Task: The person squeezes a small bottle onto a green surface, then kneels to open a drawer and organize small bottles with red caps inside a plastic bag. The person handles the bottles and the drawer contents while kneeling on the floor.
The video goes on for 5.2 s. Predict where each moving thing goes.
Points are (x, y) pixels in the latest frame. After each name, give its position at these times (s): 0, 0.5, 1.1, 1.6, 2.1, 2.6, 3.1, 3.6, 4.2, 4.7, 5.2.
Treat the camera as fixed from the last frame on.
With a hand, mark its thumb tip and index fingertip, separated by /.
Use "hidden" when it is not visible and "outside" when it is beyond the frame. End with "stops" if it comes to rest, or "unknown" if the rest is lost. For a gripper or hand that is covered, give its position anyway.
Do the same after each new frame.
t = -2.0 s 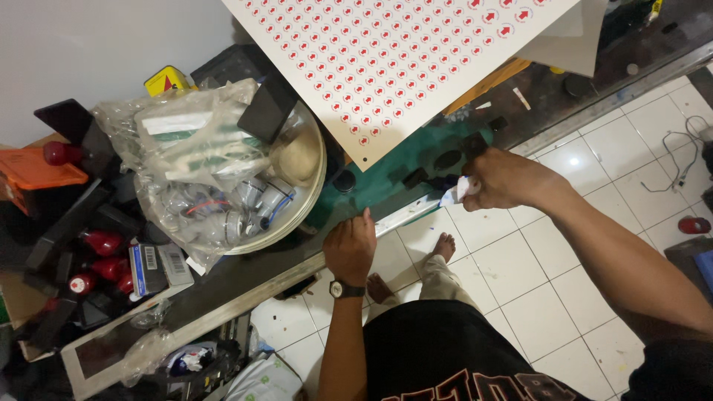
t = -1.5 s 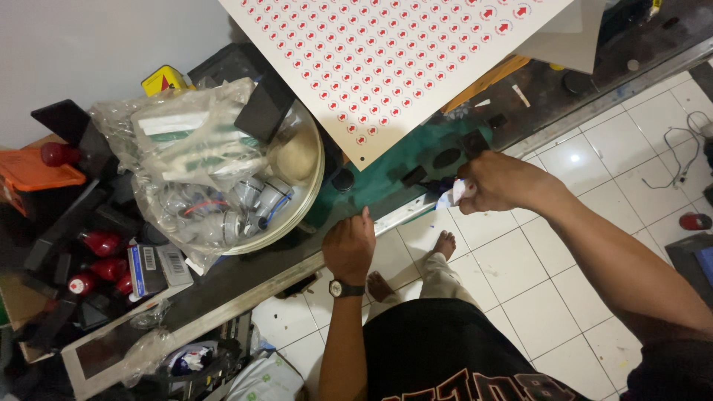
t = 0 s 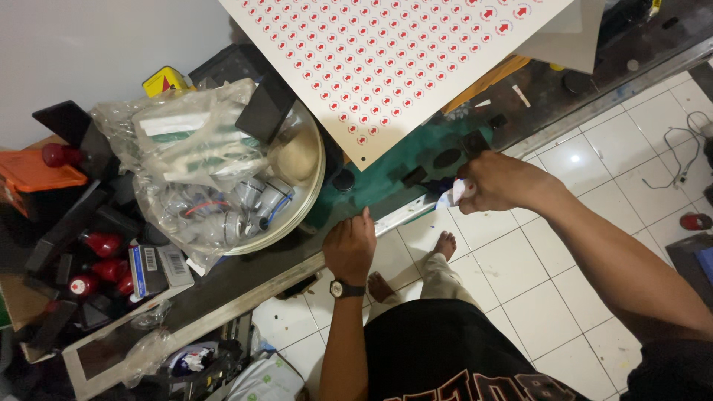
small blue ink squeeze bottle wrapped in white tissue: (453, 188) (462, 182) (460, 176) (458, 172) (453, 174) (447, 176) (443, 179) (447, 176) (440, 182) (441, 184) (444, 188)
right hand: (457, 206)/(474, 196) (468, 203)/(483, 191) (465, 197)/(484, 184) (464, 192)/(484, 183) (459, 195)/(477, 184) (452, 198)/(467, 185) (449, 199)/(462, 187) (455, 197)/(470, 184) (447, 203)/(465, 192) (446, 203)/(463, 194) (452, 207)/(465, 195)

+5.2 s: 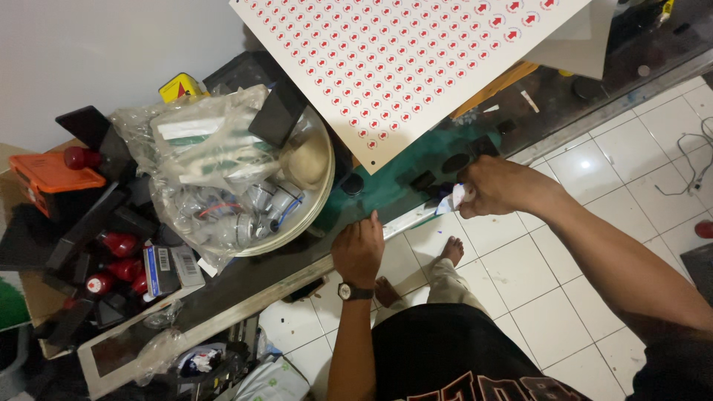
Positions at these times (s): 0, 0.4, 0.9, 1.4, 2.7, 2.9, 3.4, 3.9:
small blue ink squeeze bottle wrapped in white tissue: (452, 194) (457, 197) (471, 202) (502, 206) (491, 183) (490, 183) (490, 181) (490, 176)
right hand: (461, 212)/(473, 201) (467, 217)/(478, 203) (467, 221)/(472, 201) (496, 225)/(502, 202) (487, 205)/(492, 186) (485, 206)/(494, 187) (485, 204)/(494, 185) (485, 200)/(495, 182)

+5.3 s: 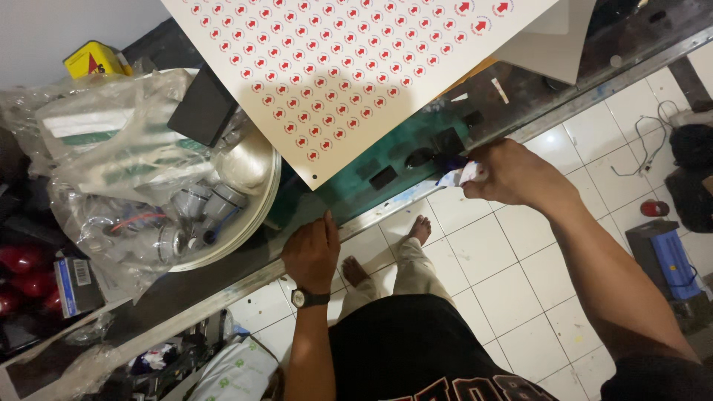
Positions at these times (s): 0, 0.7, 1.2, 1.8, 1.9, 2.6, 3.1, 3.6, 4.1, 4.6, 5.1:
small blue ink squeeze bottle wrapped in white tissue: (461, 167) (469, 167) (470, 166) (463, 165) (461, 165) (482, 184) (497, 180) (501, 180) (505, 157) (494, 145) (488, 142)
left hand: (326, 213)/(326, 237) (324, 212)/(325, 233) (325, 212)/(325, 236) (324, 213)/(324, 237) (324, 213)/(324, 237) (325, 210)/(326, 233) (323, 211)/(326, 239) (318, 212)/(322, 242) (304, 211)/(308, 228) stops
right hand: (456, 192)/(470, 171) (463, 192)/(480, 172) (465, 190)/(482, 171) (460, 191)/(476, 171) (455, 189)/(474, 169) (474, 206)/(482, 182) (491, 201)/(498, 176) (492, 200)/(501, 176) (498, 181)/(503, 158) (494, 171)/(497, 149) (493, 170)/(500, 146)

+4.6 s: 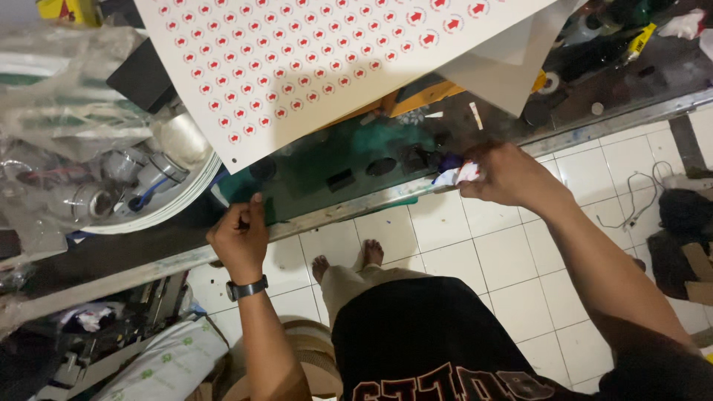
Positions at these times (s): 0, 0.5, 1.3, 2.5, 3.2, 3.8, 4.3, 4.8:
small blue ink squeeze bottle wrapped in white tissue: (459, 167) (455, 162) (446, 164) (459, 162) (464, 170) (456, 160) (450, 158) (445, 162)
right hand: (453, 193)/(462, 171) (453, 192)/(466, 170) (447, 191)/(460, 172) (458, 190)/(473, 167) (463, 193)/(477, 175) (458, 186)/(473, 167) (453, 182)/(465, 164) (447, 188)/(461, 168)

